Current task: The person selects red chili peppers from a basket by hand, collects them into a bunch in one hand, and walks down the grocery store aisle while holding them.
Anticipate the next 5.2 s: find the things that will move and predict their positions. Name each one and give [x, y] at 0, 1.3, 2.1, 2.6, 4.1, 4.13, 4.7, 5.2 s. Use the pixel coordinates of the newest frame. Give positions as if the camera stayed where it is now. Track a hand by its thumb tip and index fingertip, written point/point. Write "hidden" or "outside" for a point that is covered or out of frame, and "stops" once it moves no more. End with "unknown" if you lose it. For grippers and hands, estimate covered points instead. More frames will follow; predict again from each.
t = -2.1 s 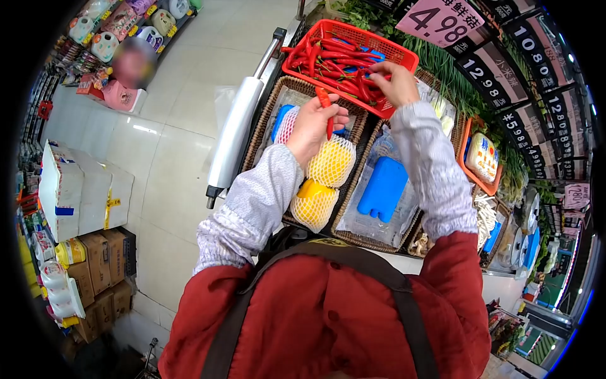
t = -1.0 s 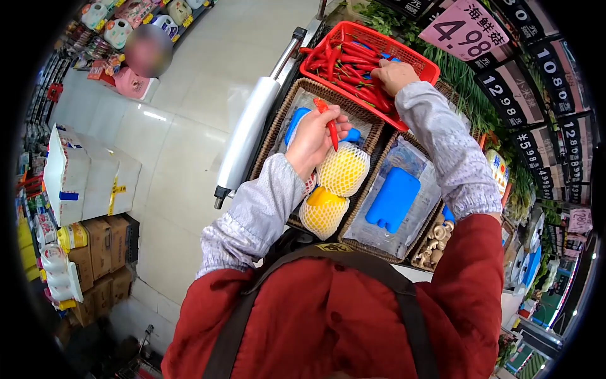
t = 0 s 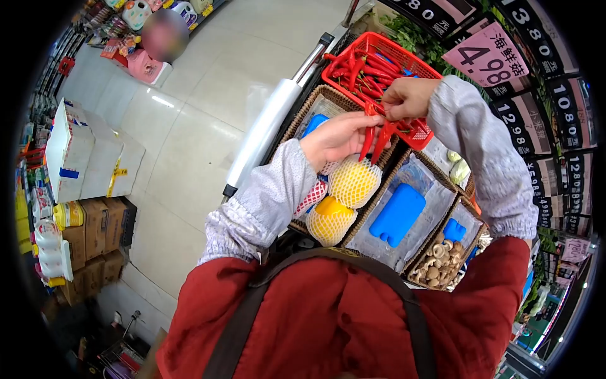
bunch of red chili peppers: [369, 133] [317, 98] [309, 116] [312, 110] [301, 128] [299, 127] [322, 100] [340, 108]
red plastic basket of chili peppers: [383, 83] [383, 83] [383, 83] [383, 83] [394, 90] [395, 90] [389, 85] [390, 80]
left hand: [376, 114]/[382, 120] [324, 89]/[325, 83] [316, 106]/[314, 102] [324, 101]/[318, 95] [308, 112]/[311, 109] [307, 111]/[310, 108] [336, 85]/[336, 82] [353, 96]/[352, 94]
right hand: [390, 119]/[396, 119] [338, 82]/[345, 76] [348, 68]/[347, 61] [372, 64]/[375, 65] [433, 127]/[431, 125] [434, 126]/[431, 124] [429, 117]/[426, 111] [431, 101]/[426, 107]

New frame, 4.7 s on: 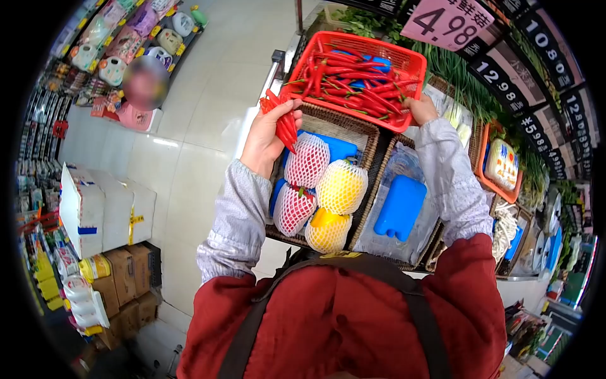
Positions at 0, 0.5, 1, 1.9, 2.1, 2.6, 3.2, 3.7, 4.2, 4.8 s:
bunch of red chili peppers: [282, 120] [302, 122] [314, 132] [337, 151] [352, 156] [378, 177] [380, 186] [300, 157] [283, 111] [297, 95]
left hand: [290, 102]/[292, 97] [310, 107]/[311, 104] [307, 124]/[308, 118] [343, 132]/[345, 130] [358, 137]/[359, 135] [385, 159]/[384, 155] [389, 169]/[389, 166] [305, 136]/[314, 140] [281, 89]/[295, 91] [295, 74]/[308, 76]
right hand: [404, 100]/[400, 95] [401, 83]/[399, 91] [416, 101]/[416, 94] [478, 124]/[476, 122] [485, 142]/[487, 141] [485, 134]/[490, 133] [484, 128]/[490, 122] [401, 101]/[406, 96] [334, 60]/[339, 54] [335, 63]/[342, 58]

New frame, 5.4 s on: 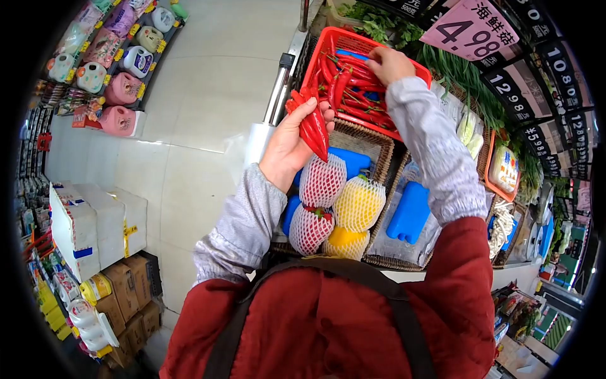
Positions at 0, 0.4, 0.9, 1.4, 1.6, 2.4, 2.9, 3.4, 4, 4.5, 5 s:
bunch of red chili peppers: [312, 123] [302, 125] [304, 124] [323, 132] [311, 135] [284, 135] [271, 145] [271, 146] [305, 141] [305, 158] [281, 155]
left hand: [310, 100]/[320, 100] [299, 103]/[308, 98] [303, 101]/[314, 100] [328, 114]/[332, 108] [314, 118]/[315, 111] [281, 122]/[290, 111] [259, 132]/[273, 125] [261, 132]/[275, 126] [306, 127]/[315, 120] [308, 149]/[315, 140] [276, 146]/[288, 133]
right hand: [368, 62]/[373, 57] [360, 62]/[365, 59] [372, 61]/[371, 63] [342, 115]/[342, 111] [360, 121]/[360, 119] [401, 126]/[402, 112] [391, 119]/[395, 109] [361, 118]/[365, 108] [400, 87]/[377, 83] [320, 135]/[316, 122] [379, 116]/[382, 99]

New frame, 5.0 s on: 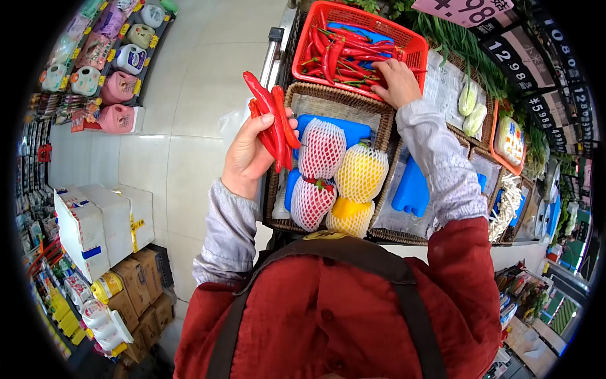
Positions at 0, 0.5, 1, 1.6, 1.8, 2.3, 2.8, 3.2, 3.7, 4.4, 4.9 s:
bunch of red chili peppers: [274, 123] [238, 117] [234, 123] [240, 135] [242, 138] [204, 115] [221, 99] [233, 97] [239, 96] [261, 89] [248, 105]
left hand: [267, 114]/[280, 102] [222, 116]/[254, 85] [214, 134]/[254, 90] [212, 159]/[259, 113] [218, 157]/[257, 113] [184, 114]/[202, 88] [203, 91]/[219, 75] [216, 88]/[233, 75] [224, 87]/[240, 76] [247, 80]/[266, 72] [237, 96]/[251, 81]
right hand: [375, 84]/[377, 66] [375, 65]/[381, 53] [311, 89]/[300, 94] [284, 113]/[261, 114] [283, 118]/[258, 111] [347, 77]/[350, 73] [349, 77]/[352, 72] [349, 83]/[350, 75] [349, 82]/[350, 75] [330, 67]/[330, 62] [268, 98]/[272, 86]

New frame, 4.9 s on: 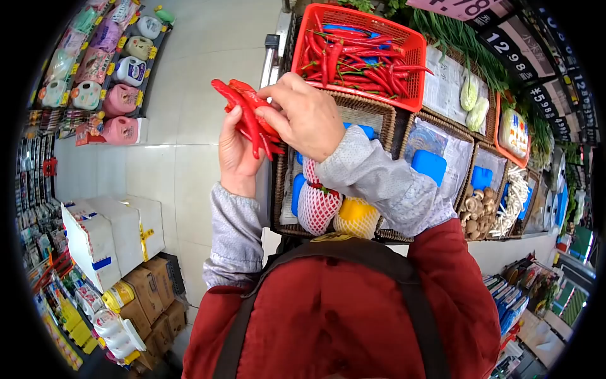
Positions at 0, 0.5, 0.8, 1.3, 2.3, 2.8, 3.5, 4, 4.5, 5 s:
bunch of red chili peppers: [248, 116] [240, 112] [245, 111] [250, 110] [248, 106] [247, 105] [254, 106] [290, 101] [268, 96] [253, 93]
left hand: [236, 108]/[249, 91] [221, 107]/[235, 88] [225, 105]/[240, 87] [229, 104]/[243, 86] [231, 101]/[246, 82] [233, 102]/[247, 85] [238, 101]/[256, 84] [275, 89]/[292, 76] [257, 91]/[270, 80] [238, 86]/[249, 70]
right hand: [267, 109]/[270, 95] [381, 89]/[374, 77] [384, 74]/[387, 65] [406, 59]/[408, 50] [347, 83]/[346, 80] [350, 83]/[354, 83] [353, 76]/[359, 74] [340, 71]/[346, 63] [291, 116]/[295, 89] [356, 85]/[347, 80]

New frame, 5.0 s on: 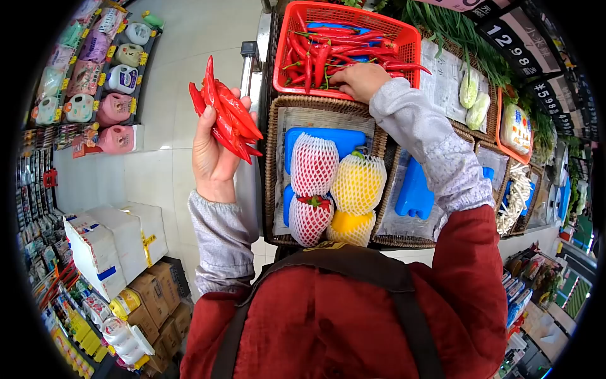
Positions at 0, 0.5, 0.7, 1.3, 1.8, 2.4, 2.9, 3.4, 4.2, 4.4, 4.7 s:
bunch of red chili peppers: [226, 114] [225, 116] [224, 117] [227, 120] [230, 121] [238, 123] [244, 125] [255, 121] [233, 116] [228, 118] hidden
left hand: [208, 110]/[221, 87] [207, 112]/[220, 92] [207, 113]/[221, 93] [210, 115]/[225, 96] [214, 116]/[229, 98] unknown
right hand: [344, 88]/[334, 82] [324, 76]/[317, 71] [330, 83]/[329, 78] [343, 61]/[336, 51] [351, 78]/[351, 76] [355, 74]/[354, 74] [374, 81]/[376, 76] [301, 134]/[304, 124] [348, 88]/[350, 79] [340, 87]/[346, 83] [350, 86]/[349, 82]

